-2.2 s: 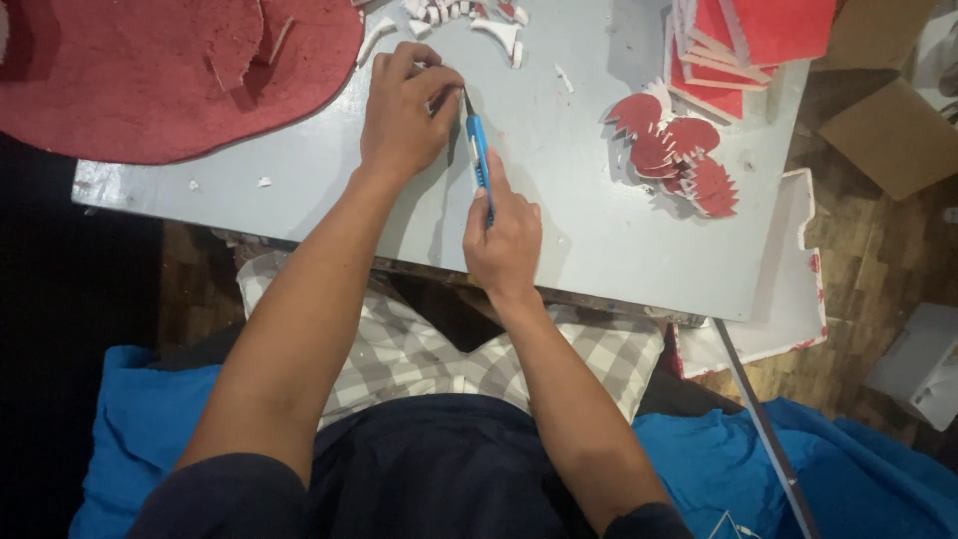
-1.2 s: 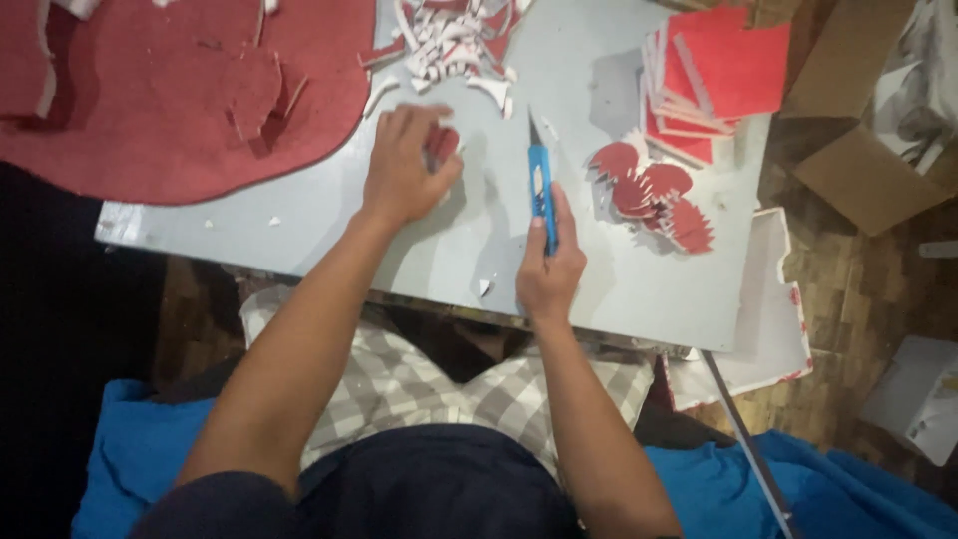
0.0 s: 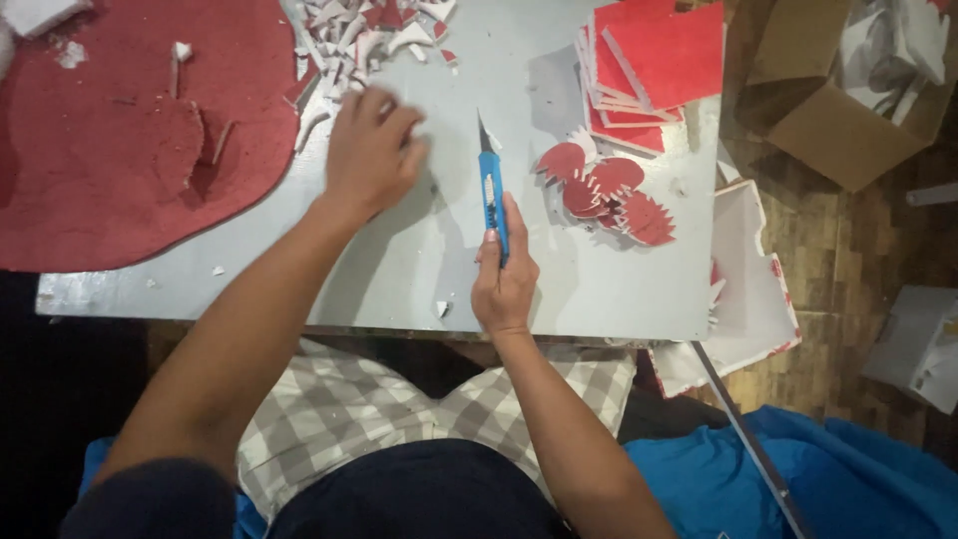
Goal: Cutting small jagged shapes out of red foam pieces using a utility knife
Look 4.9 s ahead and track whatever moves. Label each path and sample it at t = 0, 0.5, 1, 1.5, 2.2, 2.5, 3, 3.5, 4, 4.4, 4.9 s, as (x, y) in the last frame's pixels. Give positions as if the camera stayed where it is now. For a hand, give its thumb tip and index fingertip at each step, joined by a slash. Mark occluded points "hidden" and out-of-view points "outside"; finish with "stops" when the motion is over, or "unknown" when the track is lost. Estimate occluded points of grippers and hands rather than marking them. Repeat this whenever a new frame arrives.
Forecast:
blue utility knife: (491, 190) (489, 236) (474, 198) (470, 200) (487, 192) (482, 191) (487, 193) (490, 191) (479, 193) (469, 197) (462, 200)
small jagged red foam cutout: (386, 111) (500, 147) (603, 180) stops
curved red foam piece: (174, 145) (174, 145) (174, 145) (165, 128) (347, 209) (252, 132) (202, 124) (457, 388) (385, 153) (398, 145) (392, 155)
square red foam piece: hidden hidden hidden hidden hidden (268, 123) (243, 128) (217, 133) stops
left hand: (414, 135)/(417, 118) (565, 142)/(598, 129) (466, 128)/(463, 91) (206, 135)/(139, 109) (352, 251)/(333, 183) (276, 168)/(196, 84) (243, 147)/(166, 104) (456, 433)/(477, 369) (403, 188)/(379, 120) (376, 149)/(363, 123) (394, 170)/(354, 114)
right hand: (495, 235)/(506, 197) (483, 242)/(494, 208) (481, 239)/(489, 202) (479, 238)/(486, 202) (487, 236)/(502, 200) (486, 237)/(500, 199) (489, 236)/(503, 199) (495, 233)/(506, 200) (486, 236)/(495, 201) (476, 238)/(484, 203) (472, 238)/(478, 202)

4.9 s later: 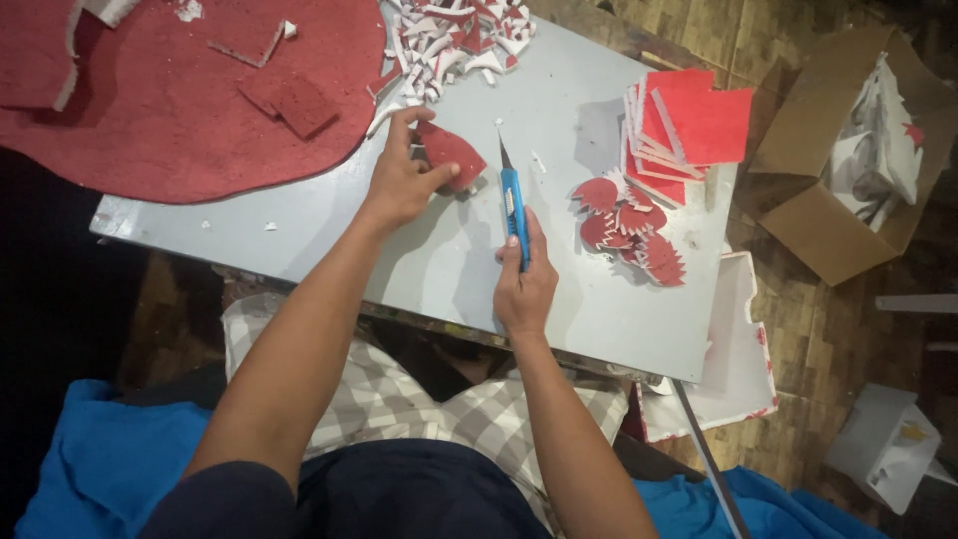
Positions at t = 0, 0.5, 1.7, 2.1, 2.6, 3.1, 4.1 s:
blue utility knife: (513, 205) (557, 205) (512, 195) (468, 206) (458, 206) stops
curved red foam piece: (452, 157) (490, 220) (470, 158) (470, 158) (465, 159) stops
left hand: (454, 169)/(432, 113) (491, 217)/(485, 214) (441, 154)/(448, 128) (441, 157)/(442, 143) (441, 158)/(444, 143) (440, 158)/(442, 141) (439, 159)/(438, 151)
right hand: (516, 240)/(526, 211) (549, 242)/(567, 217) (512, 238)/(530, 202) (468, 249)/(482, 214) (462, 250)/(471, 216) stops

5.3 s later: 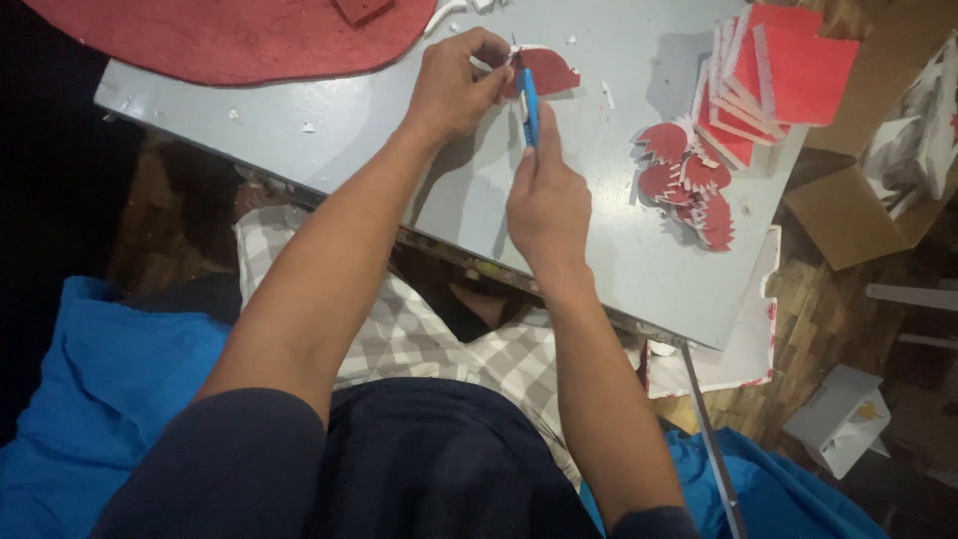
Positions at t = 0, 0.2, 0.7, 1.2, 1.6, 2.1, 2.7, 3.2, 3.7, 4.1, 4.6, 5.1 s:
blue utility knife: (528, 100) (552, 101) (535, 89) (537, 93) (537, 86) (537, 90) (542, 94) (543, 87) (540, 92) (538, 81) (545, 84) (546, 90)
curved red foam piece: (543, 72) (532, 67) (512, 49) (515, 47) (515, 51) (518, 49) (517, 42) (517, 48) (520, 50) (518, 38) (520, 55) (526, 55)
left hand: (508, 69)/(510, 61) (523, 83)/(515, 54) (517, 59)/(516, 63) (523, 60)/(511, 71) (515, 62)/(508, 74) (510, 70)/(502, 80) (520, 59)/(514, 68) (515, 64)/(505, 77) (513, 69)/(508, 79) (514, 56)/(507, 73) (519, 65)/(506, 81) (519, 68)/(501, 88)
right hand: (532, 155)/(543, 102) (557, 142)/(570, 96) (536, 135)/(552, 82) (544, 136)/(553, 86) (545, 129)/(547, 78) (545, 134)/(549, 84) (551, 138)/(555, 91) (554, 123)/(556, 80) (552, 131)/(548, 81) (548, 120)/(555, 74) (561, 120)/(553, 75) (561, 125)/(553, 80)

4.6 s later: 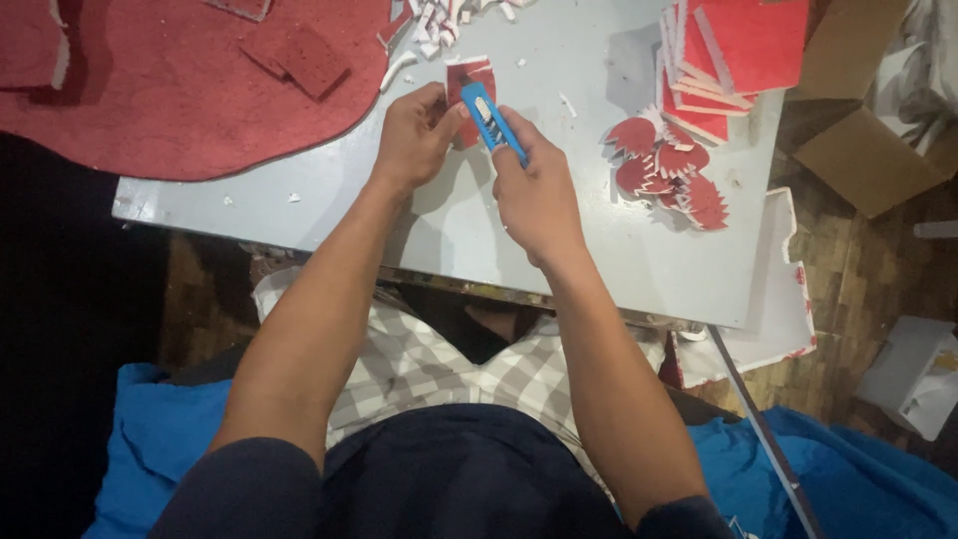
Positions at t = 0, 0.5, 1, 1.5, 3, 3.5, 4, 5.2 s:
blue utility knife: (488, 118) (489, 124) (483, 117) (561, 118) (556, 121) (501, 155) (489, 160) (489, 162)
curved red foam piece: (469, 93) (474, 92) (476, 91) (477, 95) (491, 126) (485, 102) stops
left hand: (468, 103)/(461, 118) (470, 104)/(458, 125) (471, 111)/(457, 128) (475, 102)/(464, 89) (471, 111)/(468, 106) (463, 87)/(464, 90) (463, 89)/(464, 97) (470, 106)/(464, 104)
right hand: (506, 148)/(496, 107) (507, 153)/(496, 112) (501, 148)/(491, 106) (548, 152)/(552, 143) (537, 151)/(542, 140) (503, 201)/(515, 160) (495, 203)/(502, 163) (496, 208)/(502, 169)

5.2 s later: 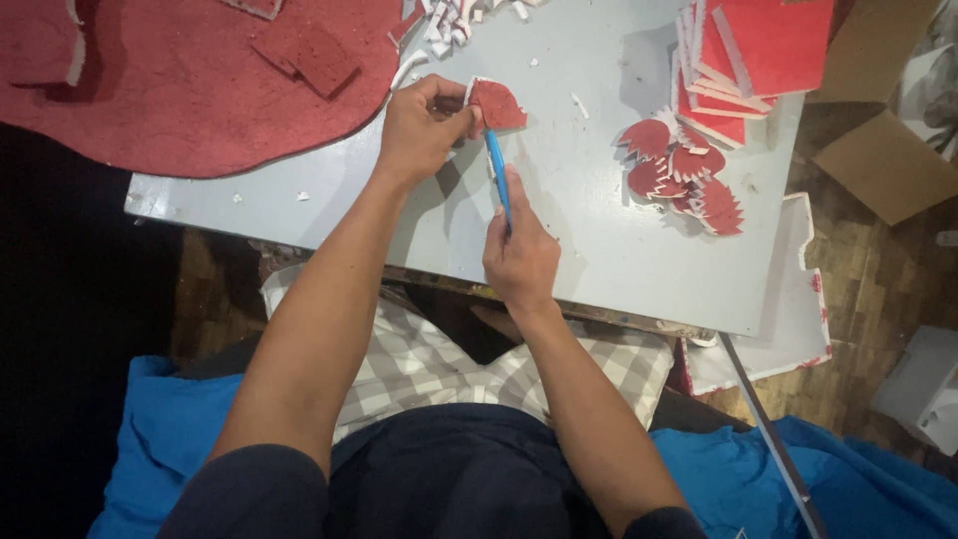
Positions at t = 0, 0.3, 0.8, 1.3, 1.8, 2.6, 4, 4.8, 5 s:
blue utility knife: (497, 165) (495, 162) (487, 136) (515, 161) (501, 157) (498, 151) (501, 151) (514, 157) (512, 166)
right hand: (504, 212)/(510, 172) (502, 214)/(509, 169) (497, 190)/(501, 140) (521, 213)/(532, 157) (509, 202)/(519, 149) (511, 194)/(514, 144) (518, 180)/(511, 136) (518, 204)/(530, 166) (514, 209)/(528, 172)

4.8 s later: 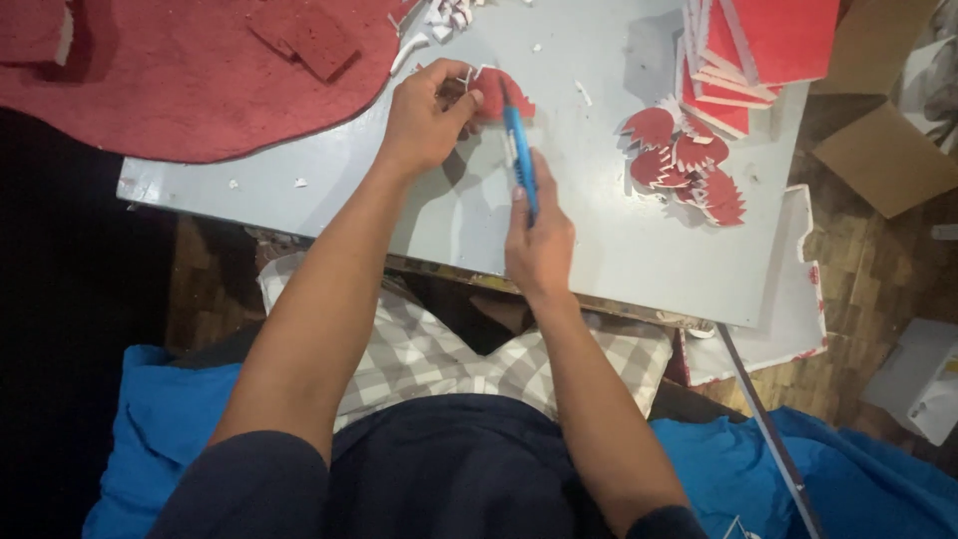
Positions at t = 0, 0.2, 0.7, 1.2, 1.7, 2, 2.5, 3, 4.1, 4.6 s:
blue utility knife: (518, 144) (516, 154) (504, 156) (498, 152) (498, 152) (497, 149) (494, 121) (512, 147) stops
right hand: (522, 192)/(534, 154) (518, 198)/(532, 160) (508, 201)/(520, 165) (509, 204)/(514, 160) (504, 205)/(515, 162) (503, 203)/(513, 153) (505, 170)/(508, 120) (525, 193)/(530, 145) stops

